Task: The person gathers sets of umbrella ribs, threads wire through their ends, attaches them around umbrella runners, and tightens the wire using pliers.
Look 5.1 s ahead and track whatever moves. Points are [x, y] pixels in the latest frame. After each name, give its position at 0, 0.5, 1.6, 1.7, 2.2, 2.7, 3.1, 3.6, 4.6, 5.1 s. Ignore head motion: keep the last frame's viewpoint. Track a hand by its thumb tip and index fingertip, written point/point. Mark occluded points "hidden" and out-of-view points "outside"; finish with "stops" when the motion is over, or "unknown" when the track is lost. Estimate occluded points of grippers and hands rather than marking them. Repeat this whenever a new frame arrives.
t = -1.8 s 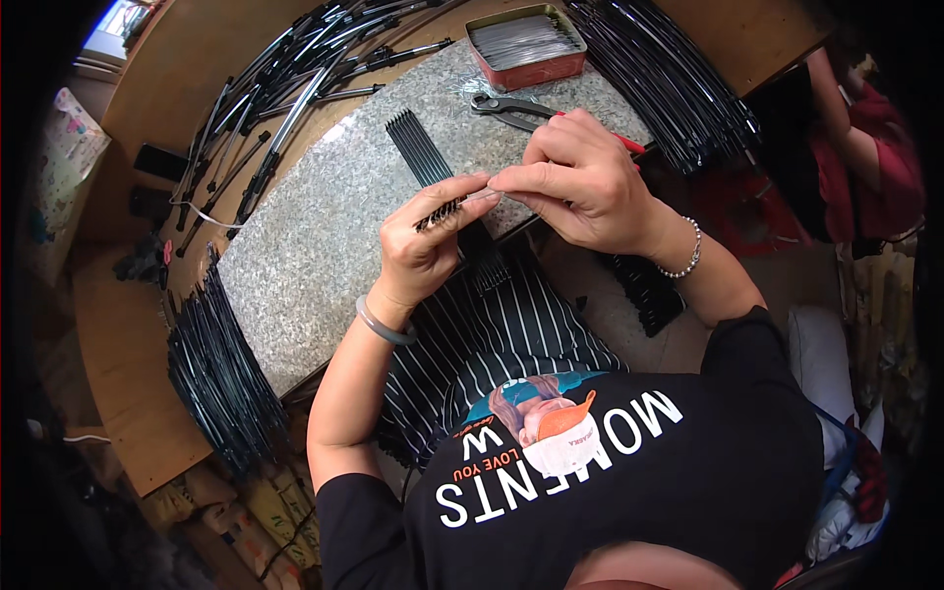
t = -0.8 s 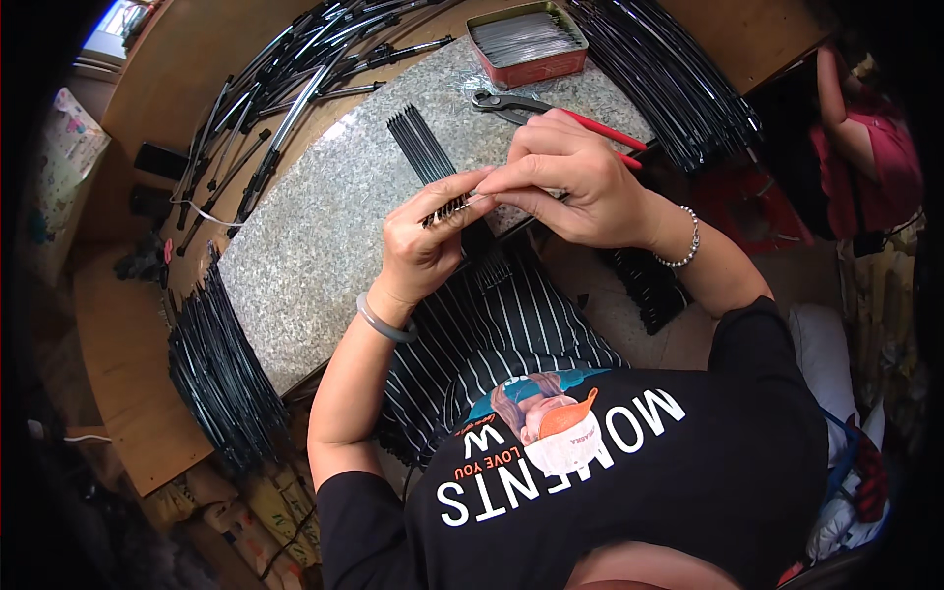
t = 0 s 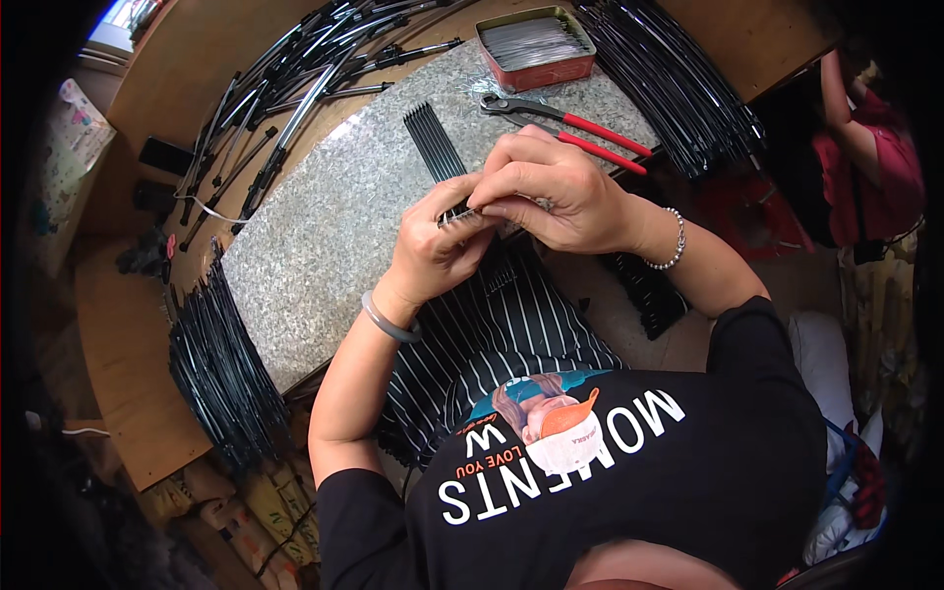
bundle of black umbrella ribs: [460, 206] [474, 205] [444, 345] [442, 345] [436, 341] [435, 345] [444, 349] [428, 358] [509, 274] [504, 273]
thin silver wire: [465, 214] [474, 254] [410, 480] [407, 479] [396, 474] [391, 474] [395, 477] [384, 485] [499, 237] [489, 237]
thin silver wire: hidden hidden [492, 228] [491, 226] [487, 226] [481, 233] [487, 239] [493, 259] hidden hidden
left hand: [485, 228]/[499, 212] [484, 257]/[475, 195] [470, 417]/[471, 371] [467, 423]/[470, 373] [459, 426]/[460, 370] [454, 435]/[458, 378] [457, 439]/[466, 381] [456, 441]/[451, 374] [238, 215]/[236, 216] [227, 213]/[222, 205]
right hand: [496, 215]/[481, 203] [504, 249]/[493, 248] [530, 238]/[523, 230] [526, 236]/[516, 223] [523, 237]/[513, 224] [517, 243]/[505, 234] [511, 244]/[502, 235] [531, 277]/[506, 233] [492, 300]/[478, 299] [484, 298]/[472, 294]

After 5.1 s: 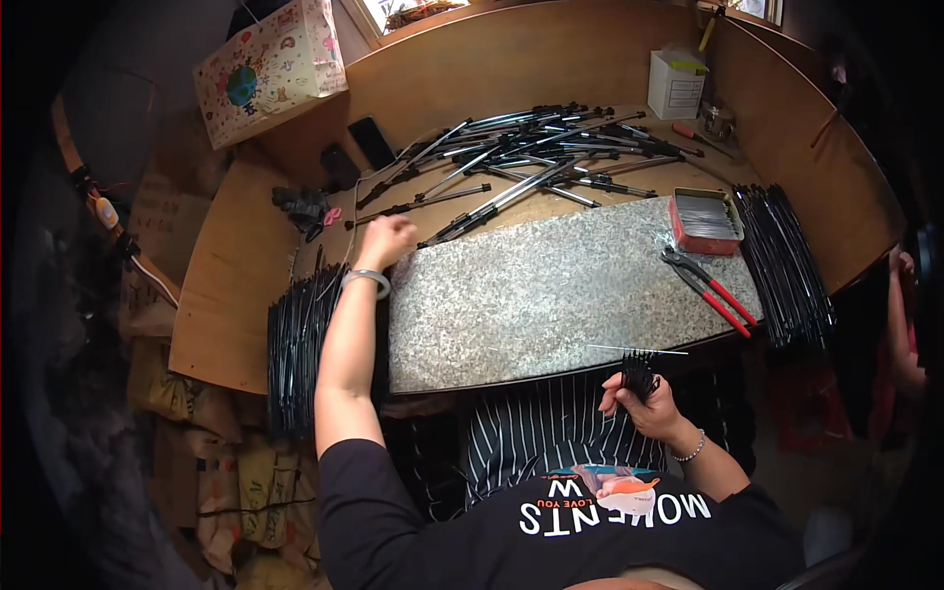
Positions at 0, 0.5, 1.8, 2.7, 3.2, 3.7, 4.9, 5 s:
bundle of black umbrella ribs: [637, 379] [659, 357] [667, 340] [621, 340] [624, 342] [608, 345] [616, 343] [617, 345]
umbrella shaft with black runner: [499, 204] [444, 164] [569, 354] [576, 357] [579, 359] [584, 360] [591, 351] [592, 353]
thin silver wire: [637, 350] [660, 321] [650, 275] [591, 285] [592, 288] [615, 287] [619, 294] [621, 297]
left hand: [409, 228]/[405, 219] [399, 165]/[396, 161] [559, 299]/[553, 240] [569, 310]/[555, 256] [577, 312]/[561, 255] [569, 308]/[576, 265] [589, 298]/[592, 266] [597, 308]/[600, 274]
right hand: [617, 392]/[606, 387] [642, 376]/[629, 363] [646, 360]/[624, 353] [610, 368]/[592, 368] [615, 368]/[595, 371] [597, 362]/[600, 357] [608, 353]/[612, 334] [615, 350]/[611, 335]

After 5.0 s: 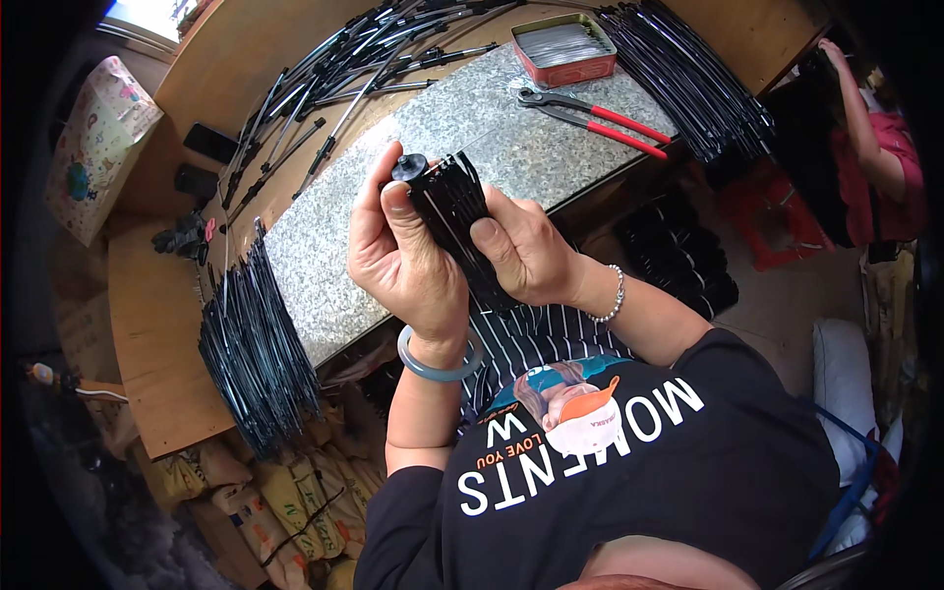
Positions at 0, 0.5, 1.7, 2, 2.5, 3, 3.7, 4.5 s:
bundle of black umbrella ribs: [460, 221] [450, 221] [464, 243] [470, 249] [463, 249] [446, 249] [441, 280] [388, 263]
umbrella shaft with black runner: [457, 239] [453, 243] [458, 255] [467, 259] [460, 256] [449, 255] [444, 284] [411, 280]
red-handled pliers: [592, 118] [592, 118] [592, 118] [592, 118] [592, 118] [592, 118] [592, 118] [551, 153]
thin silver wire: [438, 164] [428, 169] [438, 180] [448, 182] [434, 190] [427, 198] [463, 258] [383, 218]
left hand: [394, 192]/[395, 150] [383, 205]/[387, 165] [402, 227]/[393, 166] [401, 239]/[407, 164] [369, 235]/[390, 167] [361, 195]/[418, 134] [475, 238]/[454, 214] [398, 209]/[401, 191]
right hand: [464, 228]/[462, 211] [457, 225]/[471, 221] [471, 237]/[471, 217] [476, 236]/[473, 219] [477, 231]/[469, 223] [466, 270]/[469, 247] [478, 280]/[483, 237] [591, 188]/[586, 152]

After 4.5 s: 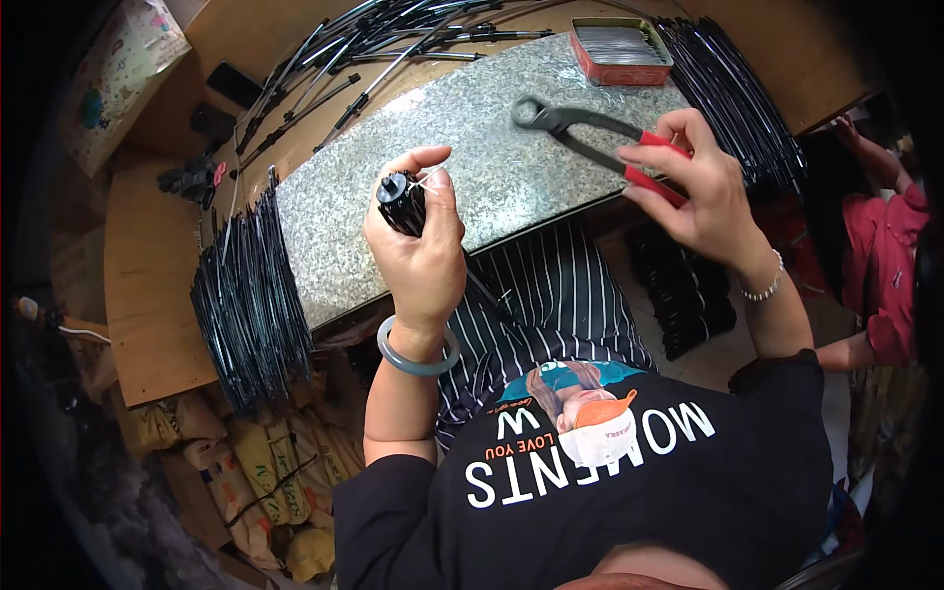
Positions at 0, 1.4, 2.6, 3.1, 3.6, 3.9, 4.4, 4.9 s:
bundle of black umbrella ribs: [420, 229] [428, 241] [434, 242] [580, 136] [495, 131] [497, 141] [507, 131] [505, 135]
umbrella shaft with black runner: [443, 251] [454, 260] [448, 249] [649, 109] [444, 87] [440, 73] [466, 52] [450, 55]
red-handled pliers: [608, 147] [562, 216] [581, 161] [627, 133] stops
thin silver wire: [423, 180] [439, 212] hidden hidden hidden hidden hidden hidden
thin silver wire: hidden hidden hidden hidden [410, 98] [514, 64] [491, 38] [499, 25]
left hand: [442, 173]/[447, 155] [470, 201]/[464, 174] [441, 177]/[441, 131] [522, 179]/[579, 192] [498, 129]/[435, 69] [476, 87]/[424, 28] [493, 63]/outside [497, 78]/outside
right hand: [637, 190]/[639, 154] [623, 225]/[625, 178] [628, 204]/[629, 165] [568, 126]/[536, 56] [468, 181]/[454, 86] [524, 185]/[537, 87] [522, 106]/[532, 35] [503, 116]/[507, 67]

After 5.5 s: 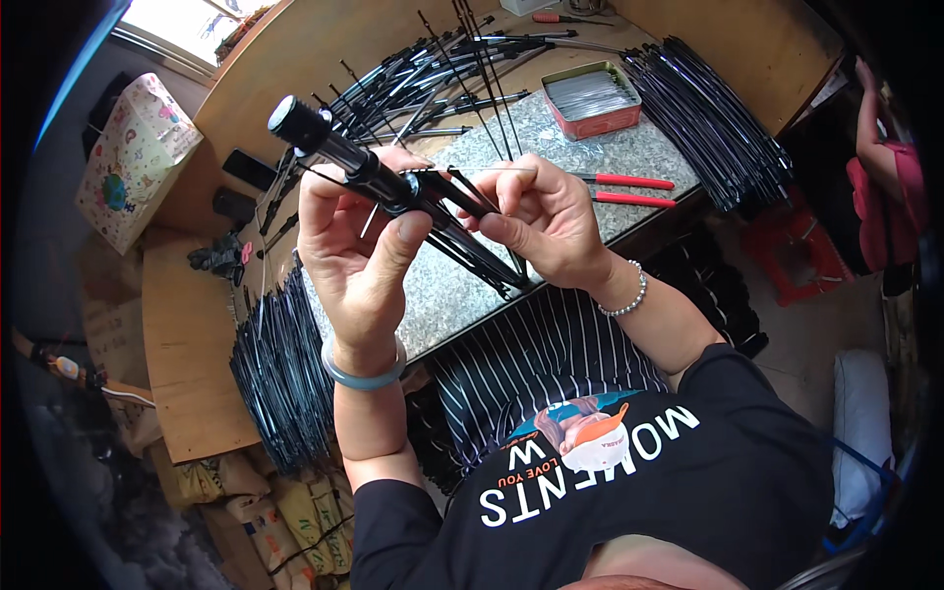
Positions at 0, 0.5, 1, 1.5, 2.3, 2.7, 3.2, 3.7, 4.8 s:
umbrella shaft with black runner: [406, 199] [408, 192] [411, 200] [405, 189] [426, 177] [419, 184] [415, 191] [425, 188] [421, 176]
thin silver wire: [406, 184] [409, 178] [412, 192] [434, 202] [423, 180] [421, 193] [439, 180] [446, 184] hidden
left hand: [425, 220]/[373, 175] [434, 212]/[372, 177] [446, 220]/[366, 208] [442, 202]/[367, 196] [433, 224]/[266, 139] [437, 221]/[419, 141] [452, 231]/[420, 173] [456, 234]/[428, 163] [445, 200]/[412, 127]
right hand: [486, 227]/[500, 202] [479, 238]/[482, 205] [480, 225]/[481, 202] [478, 237]/[464, 205] [470, 218]/[434, 169] [474, 224]/[429, 184] [473, 255]/[453, 220] [470, 257]/[456, 226] [464, 255]/[470, 212]

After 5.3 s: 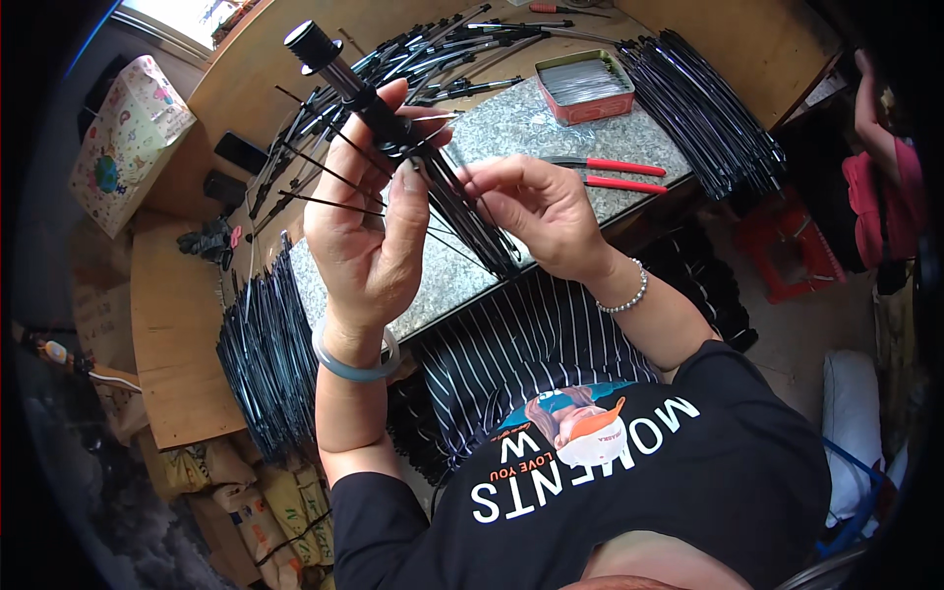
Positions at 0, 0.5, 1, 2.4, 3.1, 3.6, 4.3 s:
bundle of black umbrella ribs: [465, 211] [449, 209] [441, 206] [440, 209] [449, 278] [455, 308] [450, 288]
umbrella shaft with black runner: [403, 147] [403, 154] [401, 150] [396, 160] [398, 264] [451, 288] [444, 270]
thin silver wire: [428, 130] [438, 147] [433, 142] [432, 148] [425, 260] [477, 285] [474, 272]
left hand: [412, 161]/[397, 89] [420, 178]/[400, 94] [452, 175]/[401, 96] [446, 168]/[390, 90] [457, 250]/[450, 184] [509, 270]/[489, 215] [491, 267]/[486, 216]
right hand: [486, 206]/[467, 191] [466, 231]/[467, 204] [462, 228]/[464, 201] [462, 233]/[468, 205] [485, 334]/[486, 267] [486, 313]/[489, 264] [504, 272]/[499, 256]

